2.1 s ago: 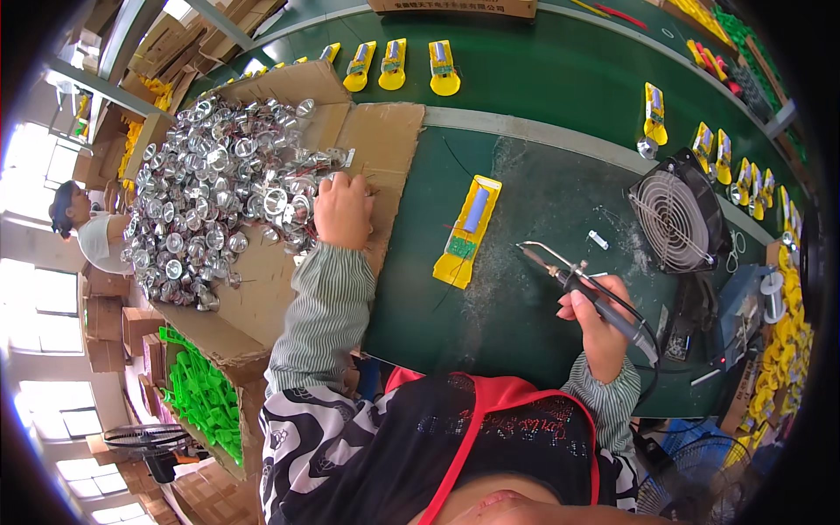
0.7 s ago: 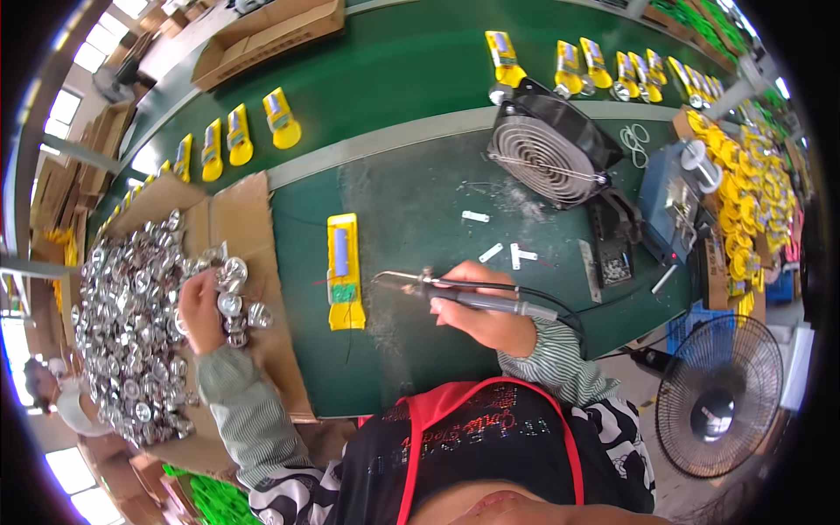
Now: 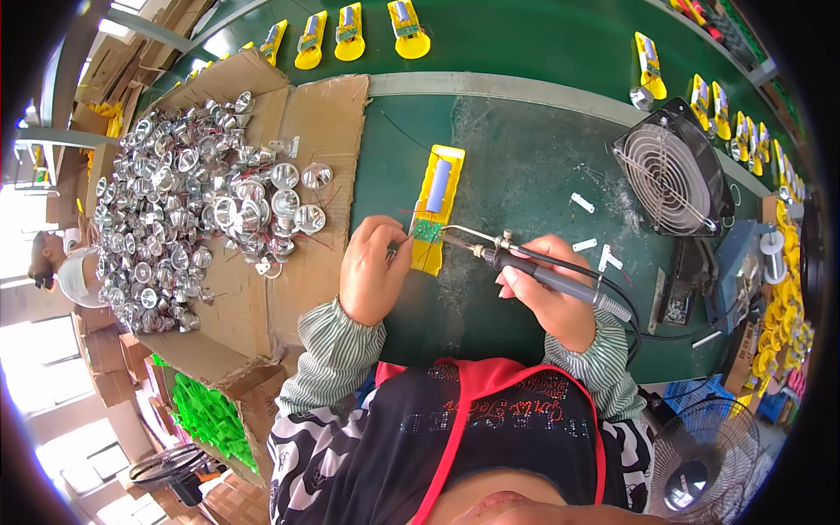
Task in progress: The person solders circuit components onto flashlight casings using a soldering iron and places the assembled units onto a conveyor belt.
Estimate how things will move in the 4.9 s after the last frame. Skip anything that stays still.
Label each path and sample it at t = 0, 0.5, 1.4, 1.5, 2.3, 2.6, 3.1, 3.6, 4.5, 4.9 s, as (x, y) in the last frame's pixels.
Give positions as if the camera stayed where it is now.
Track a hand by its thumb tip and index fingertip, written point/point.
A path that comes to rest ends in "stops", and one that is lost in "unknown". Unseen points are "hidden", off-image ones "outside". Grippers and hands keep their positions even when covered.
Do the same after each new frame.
soldering iron with gray handle: (538, 270) (517, 257) (537, 264) (538, 265) (520, 261) (538, 263) (553, 266) (603, 256) (602, 266) (580, 275)
yellow flashlight casing: (408, 29) (408, 29) (408, 29) (408, 29) (408, 29) (408, 29) (408, 29) (408, 29) (453, 185) (442, 214)
left hand: (406, 245)/(399, 242) (408, 251)/(401, 248) (409, 250)/(401, 247) (409, 250)/(400, 247) (417, 258)/(411, 253) (417, 259)/(410, 254) (425, 276)/(411, 252) (552, 80)/(546, 42) (437, 257)/(449, 233) (315, 255)/(318, 242)
right hand: (512, 274)/(514, 259) (492, 259)/(494, 248) (517, 267)/(520, 254) (516, 267)/(519, 254) (498, 265)/(500, 252) (516, 263)/(520, 250) (538, 270)/(542, 256) (586, 256)/(589, 246) (582, 269)/(585, 258) (565, 277)/(569, 265)

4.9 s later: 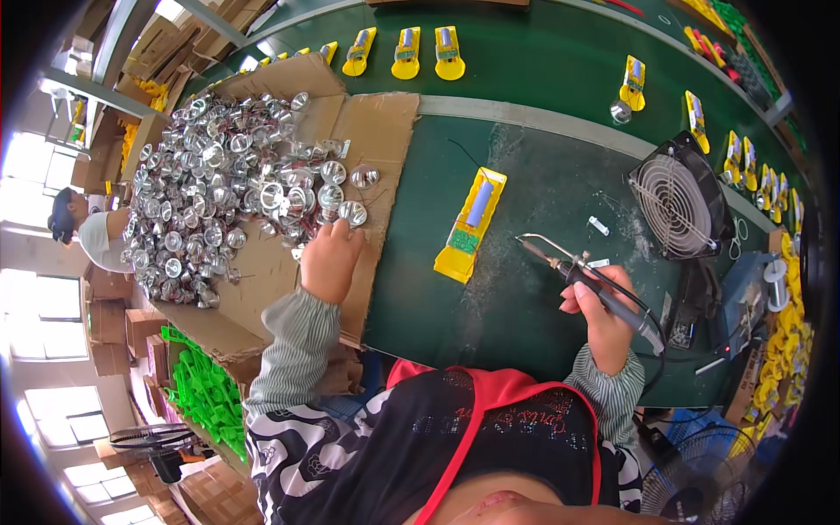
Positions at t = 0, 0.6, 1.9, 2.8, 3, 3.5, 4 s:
soldering iron with gray handle: (593, 285) (564, 283) (557, 277) (542, 271) (544, 271) (583, 279) (633, 278)
yellow flashlight casing: (471, 224) (471, 224) (471, 224) (471, 224) (471, 224) (471, 224) (588, 130)
silver reflector with wires: (352, 213) (438, 226) (444, 219) (446, 209) (447, 209) (448, 213) hidden
left hand: (351, 249)/(356, 237) (434, 252)/(429, 246) (443, 254)/(438, 250) (448, 252)/(442, 248) (448, 252)/(442, 248) (454, 263)/(446, 247) (569, 163)/(560, 127)
right hand: (580, 286)/(584, 276) (541, 283)/(546, 271) (534, 275)/(538, 265) (519, 271)/(522, 262) (525, 270)/(528, 260) (565, 278)/(569, 268) (619, 273)/(622, 268)

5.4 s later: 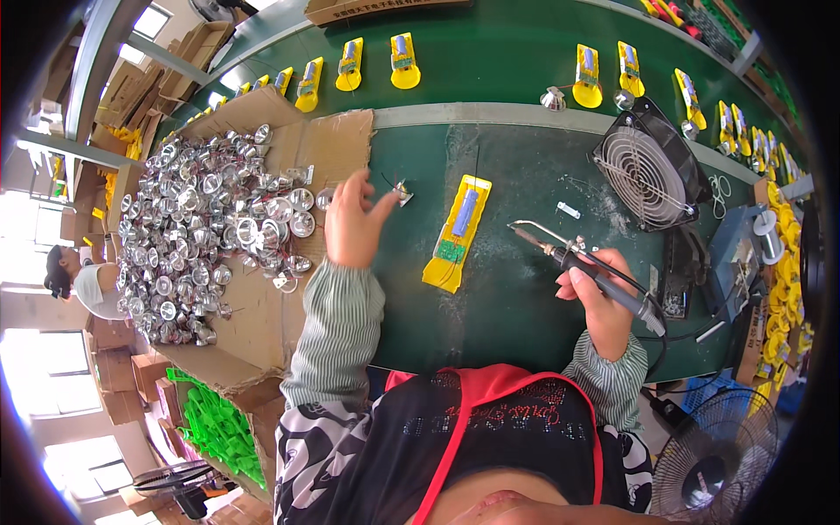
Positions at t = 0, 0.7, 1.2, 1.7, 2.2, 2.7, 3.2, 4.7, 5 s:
soldering iron with gray handle: (591, 273) (540, 284) (532, 282) (546, 283) (539, 277) (529, 274) (535, 274) (594, 257) (596, 262)
yellow flashlight casing: (403, 62) (403, 62) (403, 62) (403, 62) (403, 62) (403, 62) (403, 62) (445, 62) (452, 143)
left hand: (389, 199)/(373, 188) (437, 271)/(430, 270) (438, 272)/(430, 271) (436, 272)/(430, 270) (420, 261)/(415, 253) (432, 264)/(426, 262) (434, 265)/(427, 263) (456, 96)/(449, 74) (448, 201)/(452, 170)
right hand: (575, 271)/(579, 260) (519, 286)/(522, 274) (513, 283)/(515, 272) (526, 285)/(528, 273) (519, 279)/(522, 267) (509, 275)/(512, 264) (516, 275)/(519, 264) (577, 256)/(581, 249) (582, 261)/(586, 252)

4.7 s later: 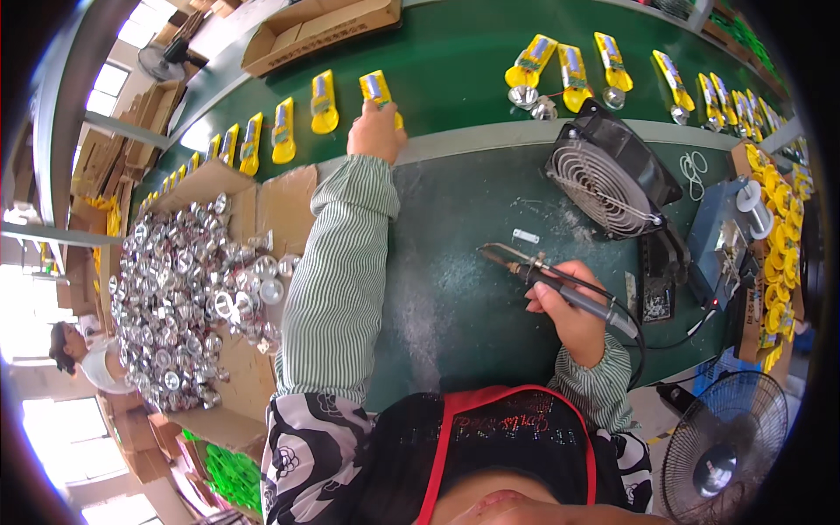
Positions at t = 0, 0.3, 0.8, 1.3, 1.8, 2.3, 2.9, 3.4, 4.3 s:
soldering iron with gray handle: (558, 285) (559, 291) (544, 307) (499, 326) (479, 321) (474, 320) (496, 323) (485, 325) (495, 321)
yellow flashlight casing: (379, 100) (391, 195) (404, 288) stops
left hand: (399, 132)/(388, 108) (401, 251)/(400, 218) (339, 331)/(319, 312) (367, 321)/(365, 321) (387, 324)/(381, 322) stops
right hand: (539, 288)/(543, 278) (543, 294)/(548, 282) (527, 311)/(530, 298) (479, 334)/(482, 320) (459, 329)/(459, 316) (455, 327)/(457, 315) (475, 330)/(477, 316) (465, 331)/(467, 319) (474, 329)/(476, 315)

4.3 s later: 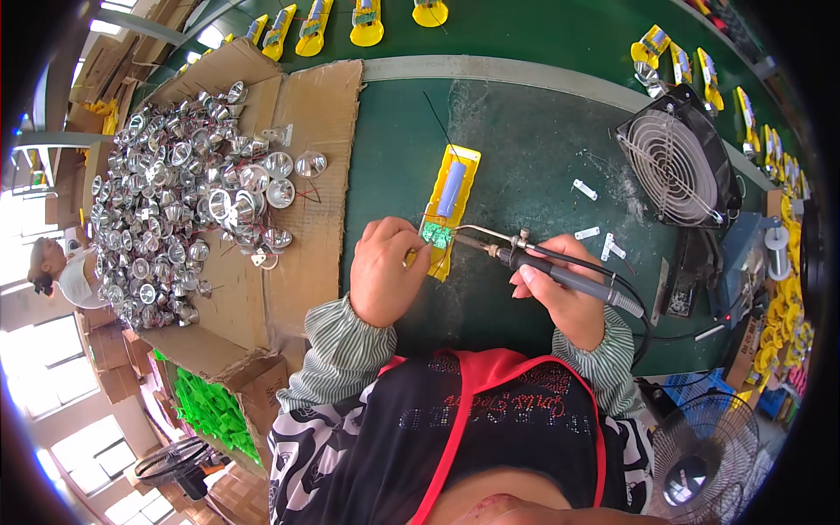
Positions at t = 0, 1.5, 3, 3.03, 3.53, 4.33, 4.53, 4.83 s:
soldering iron with gray handle: (549, 269) (561, 265) (603, 250) (598, 252) (587, 267) (537, 255) stops
yellow flashlight casing: (429, 9) (429, 9) (451, 186) stops
silver reflector with wires: (280, 193) (280, 193) (280, 193) (280, 193) (321, 208) (406, 241) stops
right hand: (525, 272)/(528, 258) (539, 266)/(543, 254) (593, 251)/(596, 241) (590, 253)/(594, 243) (571, 268)/(575, 257) (517, 255)/(519, 242) stops

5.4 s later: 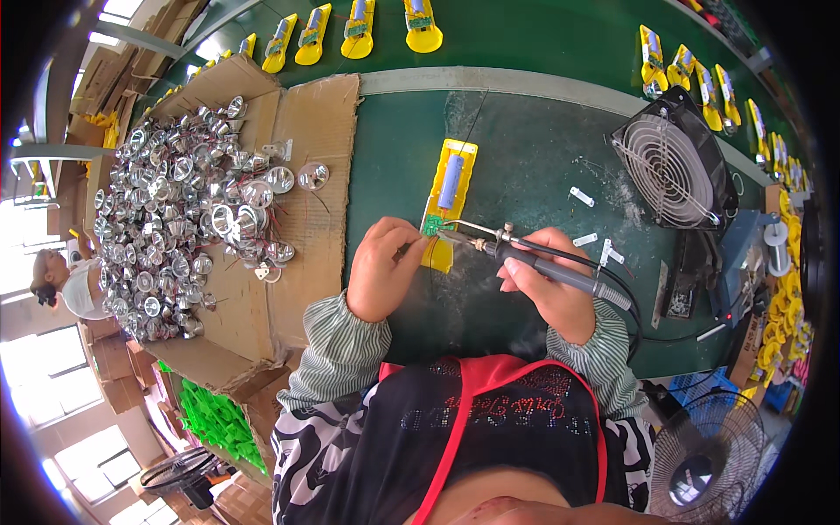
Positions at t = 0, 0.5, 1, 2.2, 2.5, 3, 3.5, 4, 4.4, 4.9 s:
soldering iron with gray handle: (535, 262) (525, 257) (536, 259) (612, 255) (605, 251) (589, 263) (573, 276) (542, 266) (519, 250) (515, 247)
yellow flashlight casing: (421, 24) (421, 24) (421, 24) (456, 9) (449, 34) (429, 199) stops
silver reflector with wires: (400, 252) hidden hidden (654, 76) stops
silver reflector with wires: (312, 176) (312, 176) (312, 176) (312, 176) (312, 176) (312, 176) (311, 178) (351, 210) (392, 242) (395, 243)
left hand: (422, 247)/(416, 244) (420, 241)/(413, 242) (420, 240)/(413, 241) (474, 51)/(472, 25) (459, 83)/(463, 67) (371, 258)/(378, 226) (321, 212)/(326, 199) (398, 224)/(392, 218) (406, 236)/(398, 233) (407, 238)/(399, 235)
right hand: (513, 264)/(516, 251) (506, 258)/(508, 247) (513, 258)/(516, 245) (589, 251)/(592, 242) (590, 253)/(594, 243) (576, 263)/(580, 252) (554, 275)/(559, 265) (520, 268)/(524, 254) (494, 251)/(496, 238) (494, 247)/(495, 235)

